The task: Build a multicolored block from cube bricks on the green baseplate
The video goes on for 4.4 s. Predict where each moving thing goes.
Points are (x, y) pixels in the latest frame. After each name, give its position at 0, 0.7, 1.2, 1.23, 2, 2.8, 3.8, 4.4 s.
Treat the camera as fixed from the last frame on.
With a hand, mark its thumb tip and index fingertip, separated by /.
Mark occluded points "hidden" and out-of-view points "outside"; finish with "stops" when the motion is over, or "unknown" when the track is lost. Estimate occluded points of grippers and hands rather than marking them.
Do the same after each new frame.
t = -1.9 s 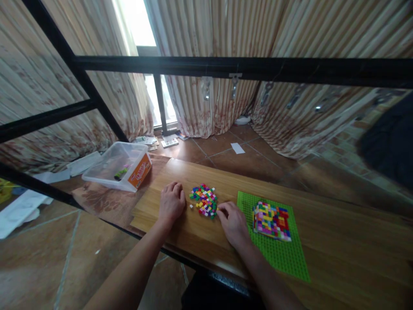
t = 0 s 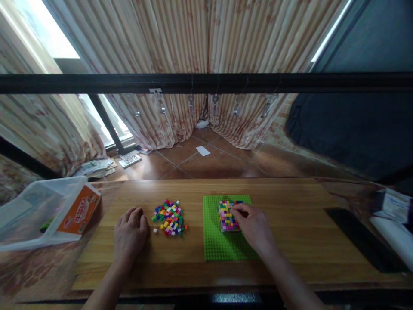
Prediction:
right hand: (233, 209)/(231, 212) (236, 212)/(234, 214) (234, 211)/(235, 213) (234, 211)/(235, 213) (235, 222)/(234, 223) (189, 232)/(183, 232) (188, 224)/(184, 227) (191, 233)/(188, 237)

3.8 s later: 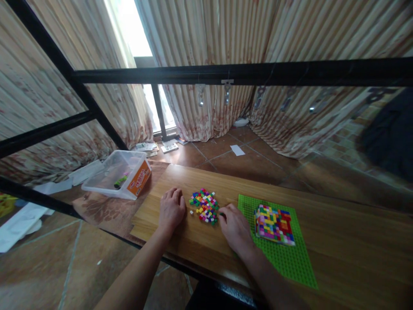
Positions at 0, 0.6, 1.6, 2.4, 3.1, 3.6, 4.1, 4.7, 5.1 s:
dark green cube brick: (219, 214) hidden (283, 224) (277, 220) hidden hidden hidden hidden hidden
orange cube brick: (224, 220) (224, 220) (224, 220) (224, 220) (224, 220) (224, 220) (224, 220) (236, 233) (289, 225)
right hand: (222, 215)/(217, 217) (227, 224)/(223, 226) (286, 228)/(281, 223) (281, 224)/(275, 214) (279, 217)/(284, 207) (281, 218)/(286, 207) (232, 230)/(229, 225) (240, 237)/(234, 235) (292, 229)/(284, 224)

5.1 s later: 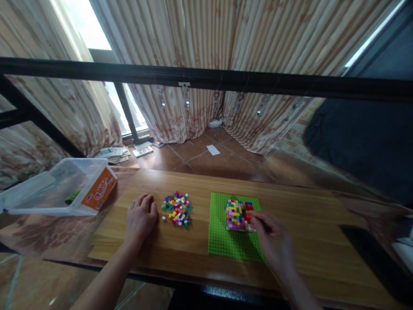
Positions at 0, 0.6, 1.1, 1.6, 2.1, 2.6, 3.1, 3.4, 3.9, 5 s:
pile of loose multicolored cube bricks: (177, 209) (177, 209) (177, 209) (177, 209) (177, 209) (172, 211) (178, 217) (181, 221) (188, 228) (187, 226)
orange cube brick: (251, 216) (243, 208) (246, 209) hidden hidden hidden hidden hidden hidden hidden
left hand: (153, 203)/(152, 196) (153, 203)/(152, 196) (154, 203)/(152, 197) (154, 203)/(153, 197) (153, 204)/(154, 198) (154, 204)/(156, 198) (173, 210)/(178, 200) (182, 217)/(186, 206) (165, 212)/(170, 202) (170, 211)/(175, 208)
right hand: (253, 220)/(248, 216) (246, 211)/(242, 211) (247, 211)/(246, 211) (245, 207)/(248, 202) (244, 206)/(248, 201) (171, 202)/(172, 192) (174, 210)/(168, 207) (185, 216)/(176, 214) (209, 222)/(200, 217) (200, 223)/(195, 223)

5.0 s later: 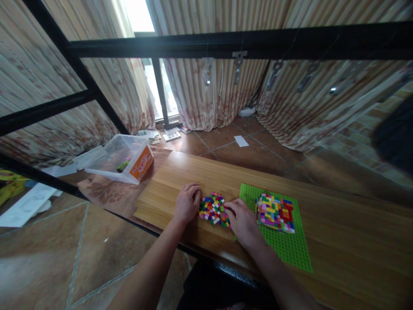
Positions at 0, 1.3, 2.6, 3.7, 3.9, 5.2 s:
red-orange cube brick: hidden (224, 208) (279, 242) hidden hidden hidden
lime green cube brick: hidden hidden (266, 246) (236, 239) (256, 243) (283, 204)
left hand: (199, 191)/(203, 190) (198, 193)/(199, 187) (277, 252)/(265, 248) (237, 238)/(236, 243) (255, 239)/(253, 253) (262, 231)/(256, 234)
right hand: (228, 209)/(222, 208) (227, 208)/(223, 208) (284, 245)/(272, 247) (240, 241)/(226, 236) (262, 246)/(253, 244) (286, 206)/(286, 205)

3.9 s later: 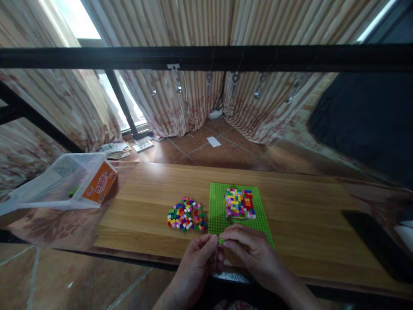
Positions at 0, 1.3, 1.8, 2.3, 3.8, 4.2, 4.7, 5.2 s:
lime green cube brick: (221, 240) (245, 196) hidden hidden hidden hidden hidden hidden
left hand: (219, 237)/(220, 250) (226, 227)/(223, 231) (216, 232)/(212, 236) (199, 238)/(200, 238) (200, 235)/(204, 234) stops
right hand: (226, 241)/(218, 242) (246, 197)/(248, 196) (251, 199)/(252, 197) (216, 229)/(209, 230) (254, 205)/(254, 204) (253, 200)/(249, 200) (253, 199)/(253, 196) (251, 197)/(254, 195)

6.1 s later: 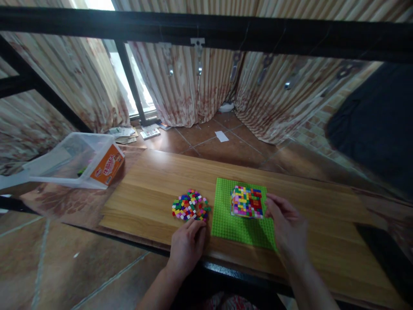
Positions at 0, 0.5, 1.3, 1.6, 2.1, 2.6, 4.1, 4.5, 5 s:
green cube brick: (208, 208) (208, 209) (245, 213) (265, 203) (259, 198) (263, 193) hidden hidden hidden
dark cube brick: hidden hidden hidden hidden hidden hidden hidden (203, 208) (249, 205)
right hand: (266, 201)/(264, 197) (213, 211)/(207, 210) (246, 214)/(246, 214) (267, 203)/(266, 201) (262, 199)/(259, 198) (264, 194)/(260, 193) (210, 211)/(200, 210) (206, 210)/(200, 211) (250, 209)/(245, 206)

